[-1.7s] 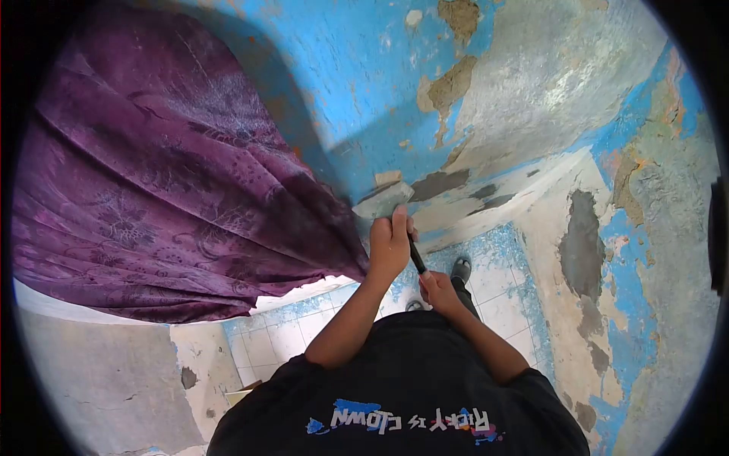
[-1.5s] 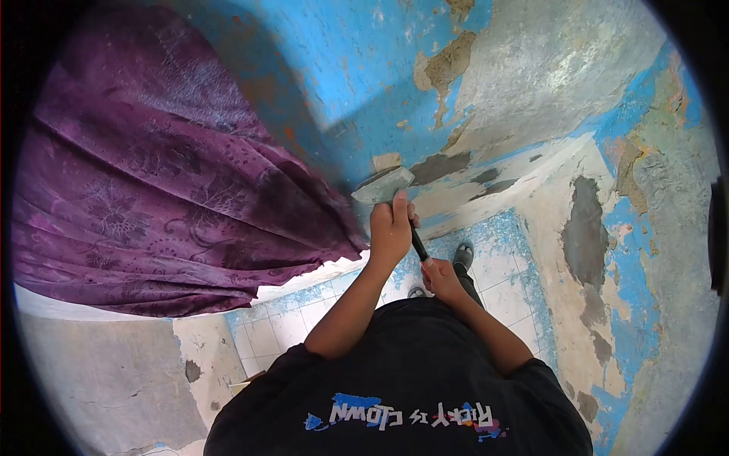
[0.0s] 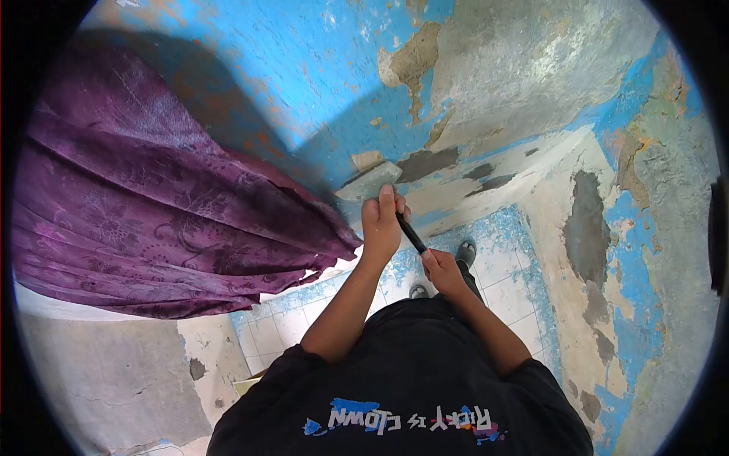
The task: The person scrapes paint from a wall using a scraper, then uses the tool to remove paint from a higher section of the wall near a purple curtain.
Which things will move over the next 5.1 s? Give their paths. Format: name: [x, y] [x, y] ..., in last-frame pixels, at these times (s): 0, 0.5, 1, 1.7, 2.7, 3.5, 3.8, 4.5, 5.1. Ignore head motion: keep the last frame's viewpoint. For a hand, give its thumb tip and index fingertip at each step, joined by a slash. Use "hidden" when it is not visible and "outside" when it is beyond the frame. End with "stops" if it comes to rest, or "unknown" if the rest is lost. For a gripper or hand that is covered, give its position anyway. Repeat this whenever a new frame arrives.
metal paint scraper with black and orange handle: [398, 215] [450, 195] [483, 175] [478, 167] [476, 162] [475, 170] [477, 170] [474, 163] [480, 146]
left hand: [387, 182]/[399, 205] [437, 176]/[455, 177] [467, 133]/[487, 152] [469, 125]/[484, 147] [465, 123]/[485, 147] [461, 128]/[478, 159] [466, 124]/[481, 156] [462, 121]/[480, 155] [477, 97]/[488, 138]
right hand: [423, 249]/[428, 266] [474, 245]/[466, 246] [499, 225]/[491, 248] [494, 219]/[488, 243] [496, 223]/[493, 247] [495, 224]/[490, 251] [496, 224]/[490, 250] [493, 223]/[487, 251] [499, 207]/[490, 243]

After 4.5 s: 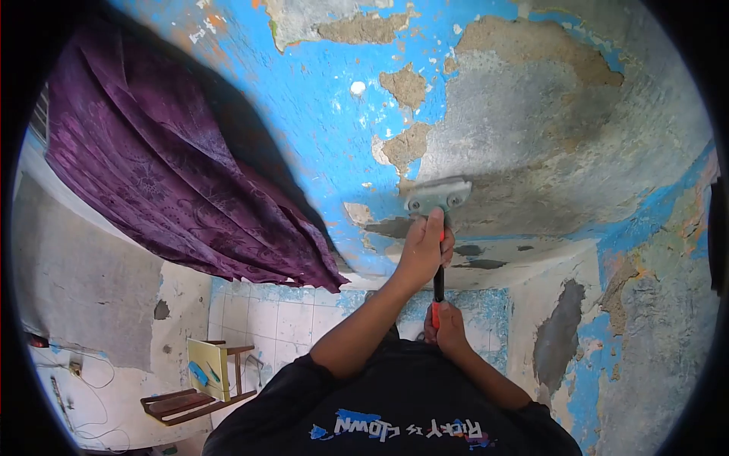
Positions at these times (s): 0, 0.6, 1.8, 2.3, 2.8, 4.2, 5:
metal paint scraper with black and orange handle: [441, 245] [447, 233] [440, 248] [444, 248] [446, 228] [445, 228] [444, 234]
left hand: [437, 208]/[443, 241] [449, 194]/[449, 231] [436, 214]/[441, 243] [442, 213]/[447, 239] [448, 189]/[450, 228] [447, 187]/[446, 230] [445, 195]/[446, 228]
right hand: [443, 300]/[430, 321] [449, 289]/[432, 315] [444, 297]/[435, 318] [448, 295]/[437, 318] stops

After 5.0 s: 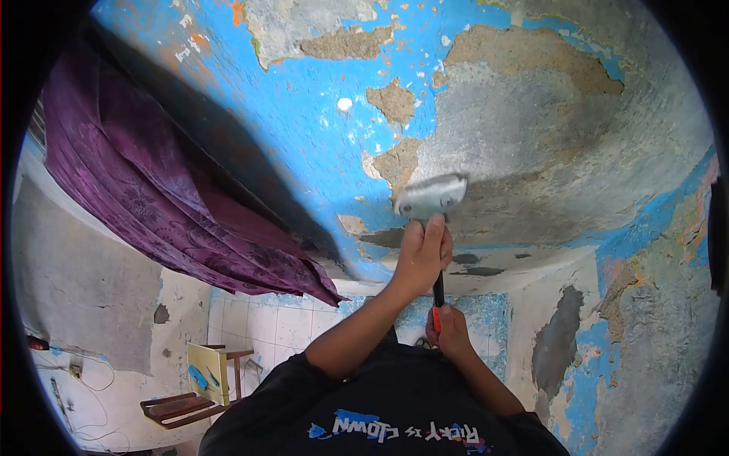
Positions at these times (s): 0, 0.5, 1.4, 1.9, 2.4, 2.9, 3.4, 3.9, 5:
metal paint scraper with black and orange handle: [437, 247] [428, 248] [425, 241] [423, 240] [431, 236] [434, 225] [426, 229] [422, 233] [418, 238]
left hand: [437, 209]/[439, 242] [423, 217]/[428, 242] [411, 204]/[426, 233] [399, 199]/[421, 239] [398, 198]/[430, 240] [391, 194]/[433, 230] [375, 194]/[420, 235] [382, 198]/[421, 222] [380, 194]/[414, 242]
right hand: [444, 302]/[433, 327] [440, 303]/[431, 324] [441, 301]/[436, 321] [446, 302]/[441, 321] [464, 300]/[465, 323] [483, 290]/[489, 311] [470, 296]/[474, 316] [462, 305]/[460, 327] [446, 311]/[442, 334]

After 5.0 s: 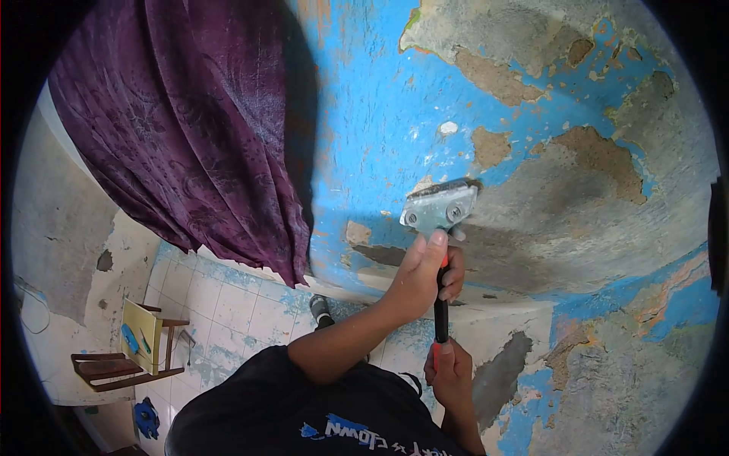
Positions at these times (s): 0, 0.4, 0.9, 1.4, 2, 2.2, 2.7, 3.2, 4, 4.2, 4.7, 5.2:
metal paint scraper with black and orange handle: [443, 270] [441, 269] [434, 272] [455, 253] [438, 271] [437, 269] [435, 269] [445, 255] [439, 266] [437, 267] [428, 277] [419, 272]
left hand: [436, 223]/[447, 276] [440, 225]/[459, 249] [438, 227]/[454, 251] [461, 201]/[474, 238] [452, 224]/[462, 252] [450, 217]/[447, 263] [449, 215]/[441, 272] [467, 192]/[457, 255] [463, 212]/[456, 265] [460, 214]/[452, 268] [436, 223]/[438, 272] [435, 223]/[425, 271]
right hand: [443, 341]/[432, 361] [440, 338]/[428, 357] [430, 340]/[415, 359] [444, 330]/[418, 352] [427, 351]/[403, 346] [422, 348]/[400, 342] [417, 343]/[399, 342] [422, 335]/[402, 333] [419, 339]/[402, 338] [418, 336]/[402, 336] [419, 351]/[393, 334] [408, 337]/[387, 320]

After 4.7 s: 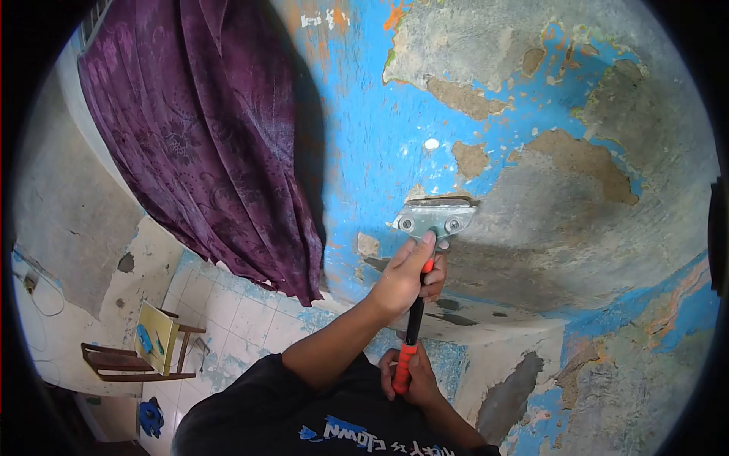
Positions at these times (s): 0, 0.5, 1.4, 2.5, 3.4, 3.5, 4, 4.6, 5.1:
metal paint scraper with black and orange handle: [424, 282] [417, 278] [413, 279] [417, 278] [414, 275] [414, 273] [418, 265] stops
left hand: [428, 230]/[430, 275] [427, 230]/[420, 274] [429, 238]/[411, 274] [430, 236]/[415, 273] [431, 229]/[414, 268] [433, 228]/[415, 266] [435, 219]/[417, 261] [438, 221]/[422, 264] [436, 216]/[418, 263]
right hand: [416, 353]/[394, 338] [407, 341]/[390, 326] [393, 344]/[378, 329] [398, 345]/[382, 327] [392, 347]/[374, 329] [395, 344]/[374, 325] stops

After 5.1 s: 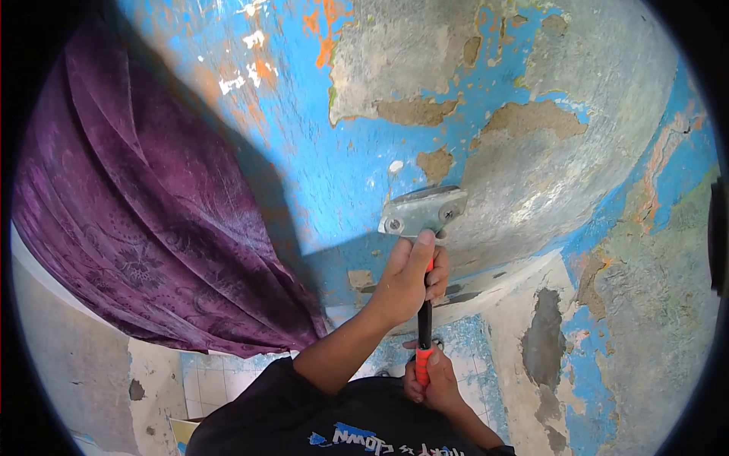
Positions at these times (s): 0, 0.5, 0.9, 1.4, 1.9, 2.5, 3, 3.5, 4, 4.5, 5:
metal paint scraper with black and orange handle: [426, 278] [425, 279] [426, 271] [428, 268] [430, 267] [431, 265] [430, 265] [433, 250] [424, 286] [427, 287] [389, 290]
left hand: [425, 231]/[427, 279] [425, 228]/[427, 278] [426, 220]/[427, 274] [424, 210]/[452, 229] [428, 207]/[443, 252] [429, 205]/[459, 220] [422, 209]/[450, 220] [429, 194]/[457, 205] [425, 242]/[433, 274] [428, 249]/[445, 263] [356, 261]/[403, 265]
right hand: [436, 352]/[406, 347] [436, 352]/[405, 348] [437, 350]/[405, 345] [439, 352]/[406, 350] [439, 352]/[405, 348] [440, 349]/[405, 348] [442, 349]/[405, 349] [448, 338]/[409, 336] [440, 350]/[408, 352] [428, 354]/[413, 344] [416, 363]/[426, 342]

